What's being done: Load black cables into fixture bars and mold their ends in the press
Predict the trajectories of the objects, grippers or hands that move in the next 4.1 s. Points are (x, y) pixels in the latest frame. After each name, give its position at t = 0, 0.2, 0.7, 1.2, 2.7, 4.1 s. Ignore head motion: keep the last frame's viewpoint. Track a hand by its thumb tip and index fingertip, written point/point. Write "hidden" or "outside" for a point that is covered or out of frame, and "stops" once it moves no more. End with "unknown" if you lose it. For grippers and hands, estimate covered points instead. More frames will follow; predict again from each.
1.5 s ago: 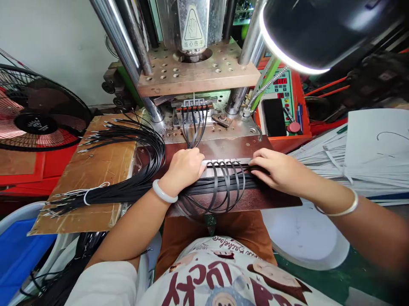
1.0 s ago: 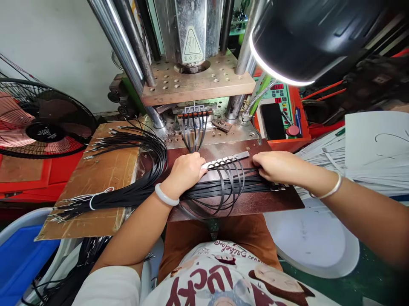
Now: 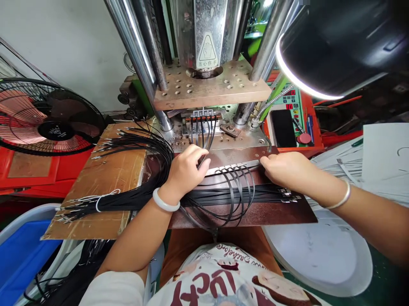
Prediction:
slotted metal fixture bar: (233, 167) (228, 167) (231, 167) (231, 167) (231, 167) (204, 120)
slotted metal fixture bar: (203, 117) (203, 117) (203, 117) (210, 117) (228, 144) (228, 144)
bunch of black cables: (203, 136) (203, 136) (203, 136) (208, 147) (206, 148) hidden
bunch of black cables: (238, 194) (238, 191) (239, 190) (239, 190) (239, 190) (200, 150)
left hand: (207, 159)/(208, 155) (199, 151)/(201, 149) (182, 137)/(189, 129) unknown
right hand: (268, 165)/(267, 167) (257, 161)/(252, 164) (250, 150)/(243, 147) (220, 107)/(218, 117) unknown

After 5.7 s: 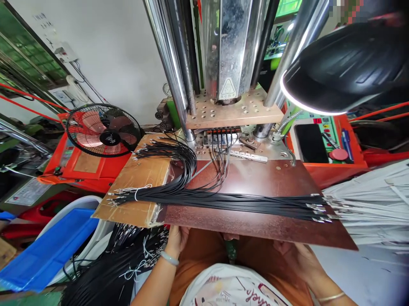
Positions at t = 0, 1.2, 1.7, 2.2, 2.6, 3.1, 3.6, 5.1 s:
slotted metal fixture bar: (248, 156) (248, 156) (248, 156) (247, 155) (261, 167) (274, 164) hidden (255, 180)
bunch of black cables: hidden hidden hidden hidden hidden (286, 186) hidden (258, 201)

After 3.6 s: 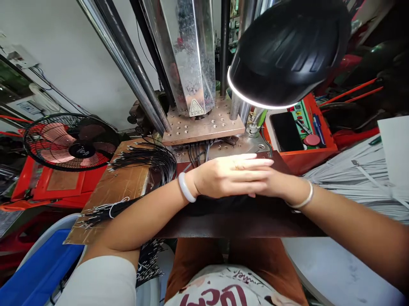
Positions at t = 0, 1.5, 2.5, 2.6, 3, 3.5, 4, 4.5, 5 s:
left hand: (244, 183)/(257, 184) (220, 178)/(233, 179) (218, 178)/(220, 181) (215, 174)/(221, 174) (219, 177)/(224, 179) (220, 180)/(224, 183) (217, 199)/(233, 191) (158, 150)/(167, 147) (214, 181)/(215, 184)
right hand: (238, 169)/(227, 167) (239, 178)/(237, 181) (250, 175)/(243, 179) (251, 178)/(241, 181) (251, 173)/(243, 172) (253, 172)/(249, 172) (256, 176)/(249, 178) (247, 181)/(241, 181) (244, 181)/(241, 180)

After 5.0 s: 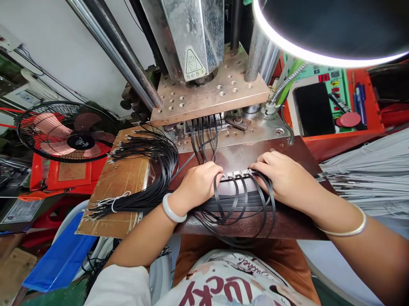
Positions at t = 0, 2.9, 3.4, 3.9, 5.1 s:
slotted metal fixture bar: (238, 174) (207, 113) (206, 113) (206, 113) hidden
bunch of black cables: (243, 200) (205, 148) stops
right hand: (255, 175)/(251, 172) (221, 91)/(213, 96) unknown

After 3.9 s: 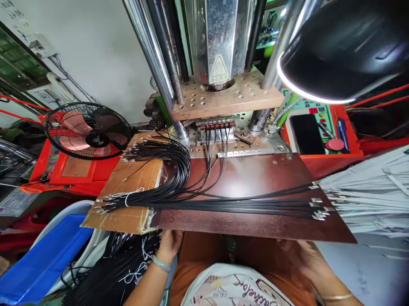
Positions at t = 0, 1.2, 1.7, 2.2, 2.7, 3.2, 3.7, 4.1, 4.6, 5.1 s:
slotted metal fixture bar: (245, 153) (245, 153) (250, 161) (265, 165) (265, 165) (258, 168) (246, 186) (254, 183) (248, 184) (259, 183)
bunch of black cables: hidden hidden (265, 196) (254, 195) (252, 191) (221, 159) (223, 160) (249, 196) (250, 204) (255, 208)
right hand: (289, 230)/(278, 233) (288, 249)/(280, 234) (275, 164)/(276, 166) (292, 194)/(290, 194) (292, 185)/(289, 189) (258, 169)/(254, 167) (241, 167)/(244, 173) (266, 178)/(259, 181) (261, 187)/(254, 189) (308, 199)/(306, 197)

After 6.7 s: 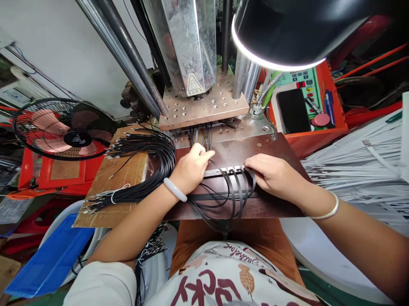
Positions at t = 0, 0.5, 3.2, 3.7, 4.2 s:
slotted metal fixture bar: hidden hidden (210, 121) (190, 130) (190, 130)
bunch of black cables: (201, 136) (201, 136) (215, 144) (219, 155) (180, 135)
left hand: (207, 158)/(214, 154) (211, 166)/(217, 169) (196, 127)/(195, 124) (263, 182)/(247, 196) (177, 115)/(186, 126)
right hand: (252, 170)/(245, 172) (227, 173)/(222, 177) (219, 106)/(224, 115) (237, 120)/(216, 121) (273, 165)/(257, 160)

